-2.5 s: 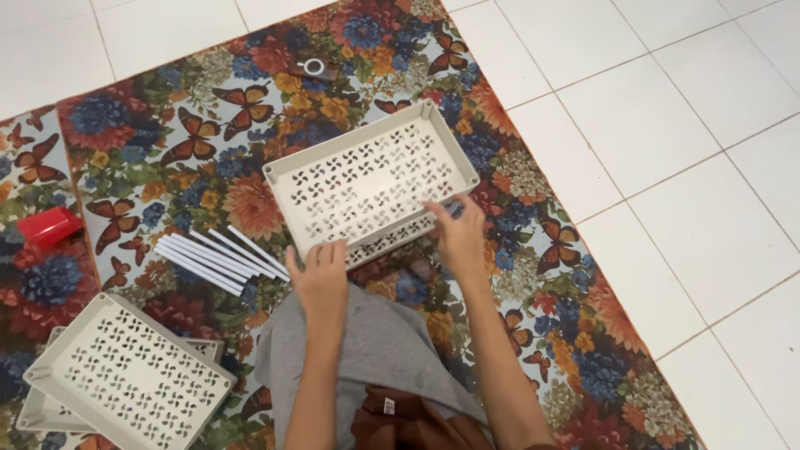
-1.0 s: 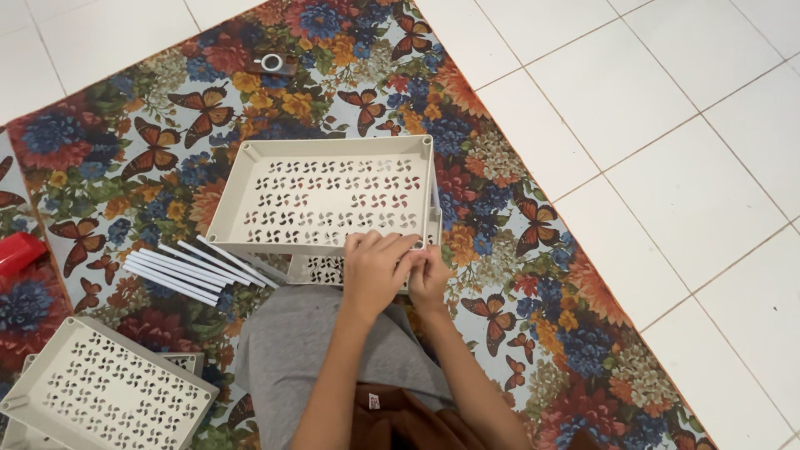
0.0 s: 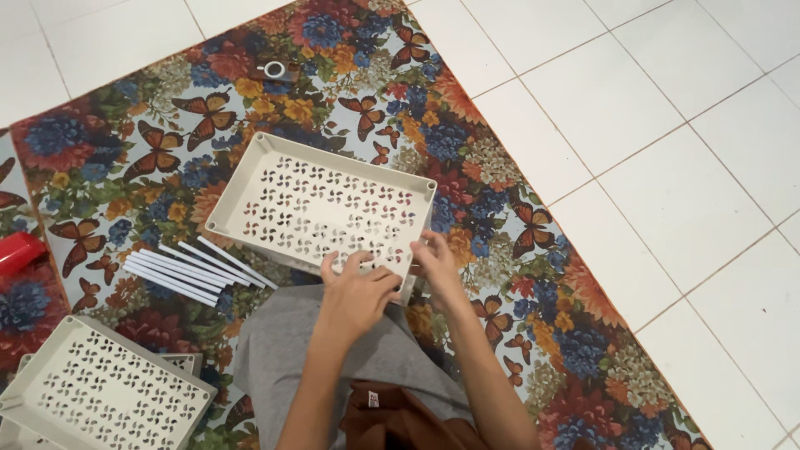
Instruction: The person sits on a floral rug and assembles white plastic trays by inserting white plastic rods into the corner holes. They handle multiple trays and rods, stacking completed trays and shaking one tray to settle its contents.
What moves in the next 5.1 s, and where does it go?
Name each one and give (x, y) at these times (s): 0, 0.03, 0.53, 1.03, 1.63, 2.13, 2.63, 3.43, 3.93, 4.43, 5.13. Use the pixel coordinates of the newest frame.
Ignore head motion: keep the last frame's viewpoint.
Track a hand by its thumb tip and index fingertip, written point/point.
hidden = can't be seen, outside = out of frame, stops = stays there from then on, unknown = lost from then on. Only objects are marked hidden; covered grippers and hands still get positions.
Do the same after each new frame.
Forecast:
white perforated plastic tray: (325, 210) (323, 209) (310, 174) (311, 190) (312, 192) (327, 188) (365, 186) (329, 202) (323, 198) (329, 202) (342, 197)
white perforated plastic base tray: (350, 254) (349, 254) (343, 250) hidden hidden hidden (375, 218) (329, 248) (335, 256) stops
left hand: (398, 292)/(397, 279) (394, 293)/(394, 280) (297, 270)/(303, 259) (398, 252)/(383, 250) (389, 268)/(374, 267) (388, 280)/(377, 275) (333, 282)/(328, 273) (388, 263)/(390, 244) (427, 252)/(418, 247) (438, 255)/(423, 255) (417, 283)/(413, 276)
right hand: (417, 242)/(416, 232) (413, 244)/(415, 233) (382, 251)/(399, 238) (384, 262)/(380, 256) (375, 275)/(379, 279) (402, 231)/(395, 220) (366, 251)/(393, 235) (403, 270)/(411, 259) (415, 266)/(415, 256) (420, 264)/(411, 273) (438, 240)/(442, 229)

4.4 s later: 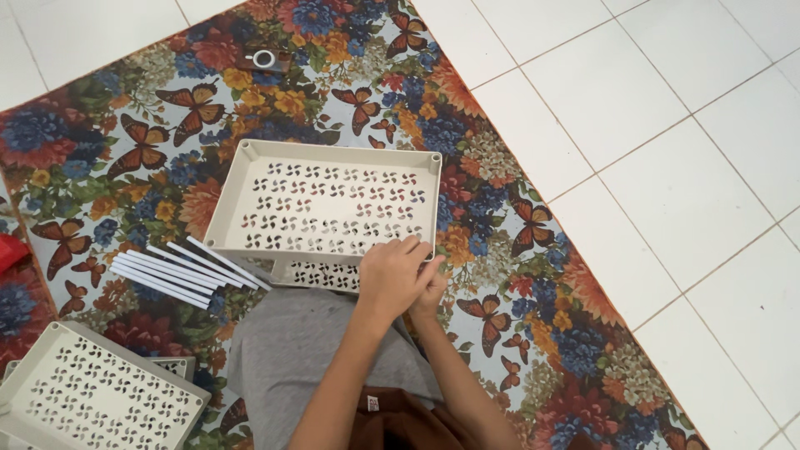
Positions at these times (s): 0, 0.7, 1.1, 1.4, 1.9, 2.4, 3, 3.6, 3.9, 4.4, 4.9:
white perforated plastic tray: (328, 204) (339, 197) (331, 178) (310, 173) (304, 180) (302, 188) (354, 188) (334, 177) (336, 178) (322, 184) (301, 214)
white perforated plastic base tray: (338, 267) (339, 263) (340, 261) (341, 259) hidden hidden hidden (365, 229) (371, 225) (361, 235) (310, 283)
white plastic rod: hidden hidden hidden hidden hidden hidden hidden (430, 194) (434, 195) (424, 215) (427, 245)
left hand: (442, 260)/(426, 259) (418, 287)/(414, 280) (356, 280)/(354, 270) (314, 276)/(311, 256) (391, 256)/(380, 250) (384, 276)/(375, 268) (353, 291)/(357, 270) (316, 259)/(313, 238) (341, 248)/(334, 233) (328, 242)/(312, 237) (408, 259)/(403, 250)
right hand: (420, 264)/(410, 273) (439, 241)/(442, 228) (407, 245)/(407, 241) (402, 248)/(402, 226) (386, 258)/(382, 243) (402, 257)/(381, 248) (380, 237)/(392, 225) (424, 204)/(447, 172) (431, 208)/(453, 173) (427, 227)/(437, 197) (409, 256)/(401, 246)

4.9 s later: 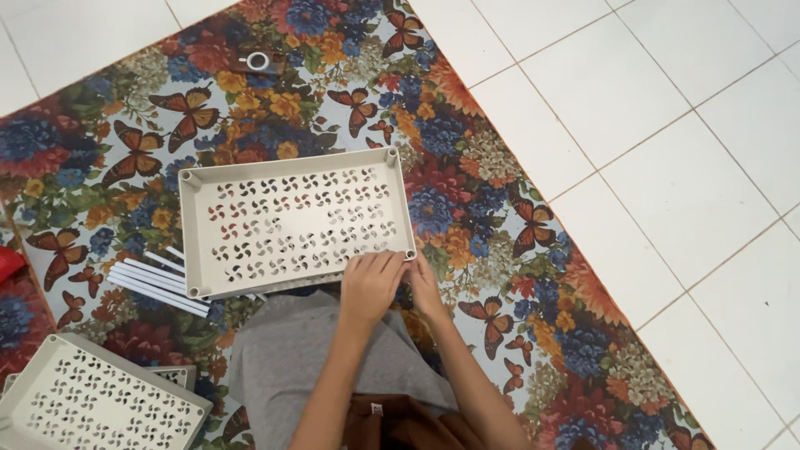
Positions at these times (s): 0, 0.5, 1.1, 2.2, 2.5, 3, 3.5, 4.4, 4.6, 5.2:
white perforated plastic tray: (298, 222) (308, 229) (309, 236) outside outside (78, 423) stops
white perforated plastic base tray: (306, 283) (306, 283) (306, 283) (306, 283) (306, 283) (306, 283) (323, 261) (357, 234) stops
white plastic rod: hidden hidden hidden (282, 296) (282, 296) (282, 296) (282, 280) (310, 271) (301, 265) (238, 242)
white plastic rod: (428, 248) (431, 276) hidden (451, 273) stops
left hand: (408, 266)/(403, 256) (412, 273)/(410, 270) (380, 303)/(370, 285) outside outside outside (279, 300)/(267, 286) (307, 273)/(310, 267) (313, 272)/(315, 266) (257, 292)/(244, 272)
right hand: (411, 259)/(402, 248) (418, 261)/(417, 271) (424, 251)/(425, 233) (176, 432)/(186, 379) (195, 431)/(193, 390) (224, 378)/(218, 362) (274, 276)/(274, 281) (302, 264)/(307, 276) (294, 263)/(304, 276) (260, 262)/(259, 245)

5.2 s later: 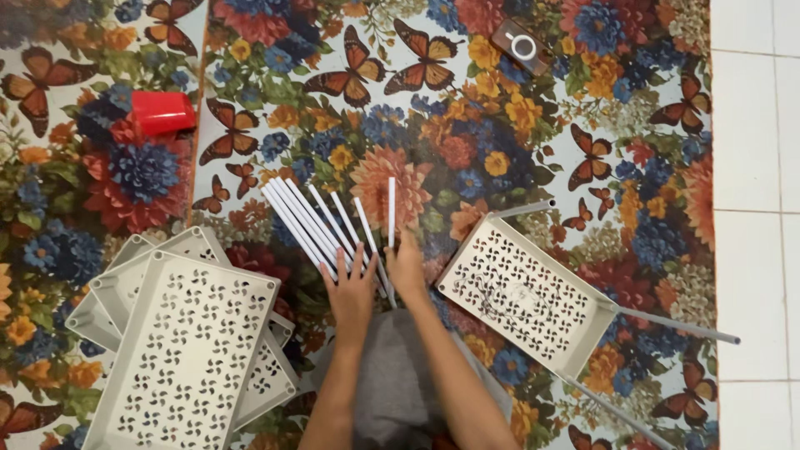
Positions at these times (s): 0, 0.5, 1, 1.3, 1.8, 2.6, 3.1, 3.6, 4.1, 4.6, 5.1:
white perforated plastic base tray: (525, 296) (525, 296) (515, 292) (507, 281) (499, 287) (523, 314) (523, 314) (523, 314) (528, 334) (579, 358) (609, 364)
white plastic rod: (391, 228) (373, 247) stops
white plastic rod: (619, 414) (619, 414) (619, 414) (587, 386) (572, 407) (582, 349) (398, 224) (385, 235) (397, 256) stops
white plastic rod: (522, 209) (522, 209) (504, 204) (505, 199) (538, 219) (538, 219) (538, 219) (538, 219) (534, 236) (520, 331) (547, 347)
white plastic rod: (678, 325) (678, 325) (665, 324) (666, 312) (674, 367) (674, 367) (674, 367) (674, 367) (679, 386) (719, 306) (764, 322)
left hand: (372, 278)/(373, 253) (383, 276)/(380, 258) (501, 334)/(509, 321) (524, 360)/(532, 345) (518, 366)/(517, 362) (491, 347)/(487, 324) (384, 285)/(380, 264) (378, 284)/(385, 264) (443, 314)/(451, 295) (471, 327)/(466, 310) (479, 305)/(476, 298)
right hand: (388, 247)/(396, 229) (400, 249)/(406, 238) (511, 340)/(515, 328) (548, 371)/(569, 366) (540, 363)/(520, 364) (512, 326)/(519, 315) (391, 265)/(399, 251) (390, 273)/(398, 258) (473, 333)/(473, 330) (547, 367)/(546, 354) (481, 299)/(477, 304)

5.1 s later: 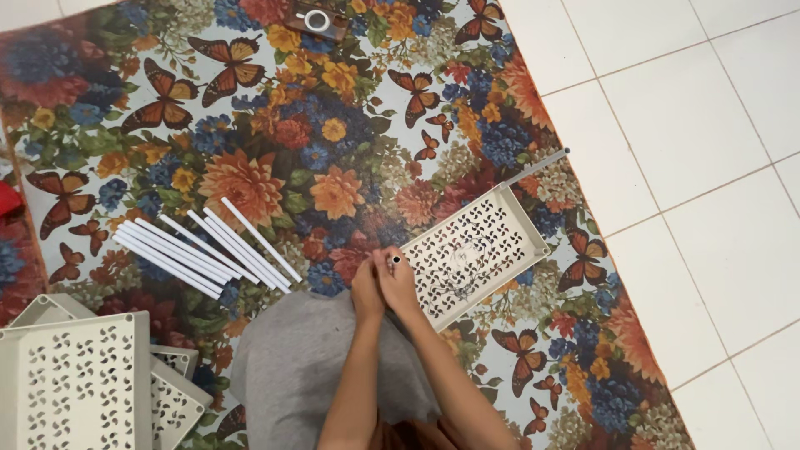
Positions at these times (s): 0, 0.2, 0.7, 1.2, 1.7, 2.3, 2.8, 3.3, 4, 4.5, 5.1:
white perforated plastic base tray: (472, 256) (470, 254) (467, 255) (467, 255) (467, 255) (449, 242) (403, 242) (406, 242) (420, 244) stops
white plastic rod: (395, 261) (397, 265) (373, 192) (284, 234) (268, 245) stops
white plastic rod: (538, 166) (538, 166) (538, 166) (538, 166) (538, 166) (403, 216) (305, 253) (311, 263) (277, 197) (270, 236) (272, 253)
left hand: (379, 260)/(378, 256) (384, 260)/(385, 262) (371, 268)/(359, 252) (301, 272)/(301, 258) (307, 277)/(304, 260) (358, 279)/(355, 259) (325, 279)/(302, 267) (329, 272)/(325, 259) (309, 277)/(311, 259) (289, 277)/(289, 263) (317, 271)/(311, 254)
right hand: (375, 254)/(377, 261) (384, 251)/(379, 264) (363, 212)/(367, 206) (310, 255)/(306, 240) (343, 242)/(355, 220) (413, 284)/(404, 244) (401, 281)/(400, 258) (306, 257)/(312, 260) (303, 228)/(299, 210) (296, 253)/(293, 242) (427, 261)/(442, 248)

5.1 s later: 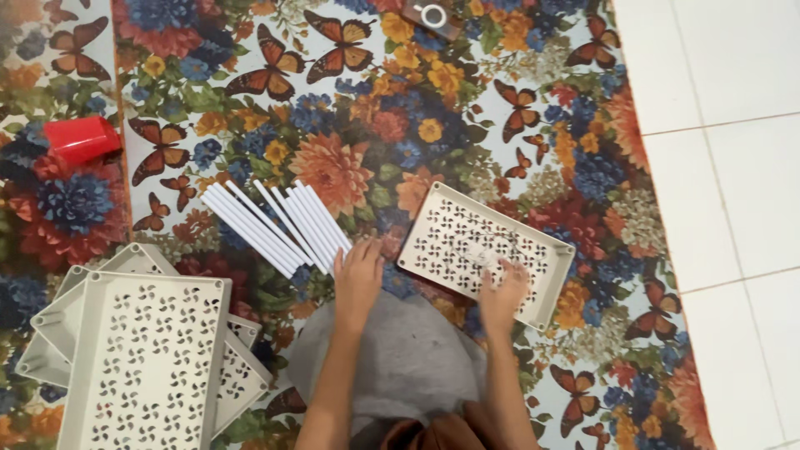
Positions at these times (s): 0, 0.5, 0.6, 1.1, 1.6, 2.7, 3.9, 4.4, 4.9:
white perforated plastic tray: (146, 369) (146, 369) (146, 369) (151, 387) (174, 375) (590, 305) (580, 316) (579, 326) (579, 326)
white perforated plastic base tray: (485, 255) (457, 234) (455, 229) (445, 215) (439, 222) stops
left hand: (380, 260)/(377, 242) (393, 277)/(387, 260) (379, 283)/(373, 264) (204, 417)/(187, 408) outside (500, 310)/(496, 285) (503, 317)/(498, 293) (354, 282)/(351, 264) (356, 283)/(360, 264)
right hand: (486, 271)/(503, 260) (508, 288)/(531, 266) (503, 282)/(532, 256) (469, 254)/(504, 241) (246, 384)/(261, 344) (564, 344)/(576, 333) (541, 324)/(563, 333) (382, 272)/(377, 263) (375, 270)/(376, 249)

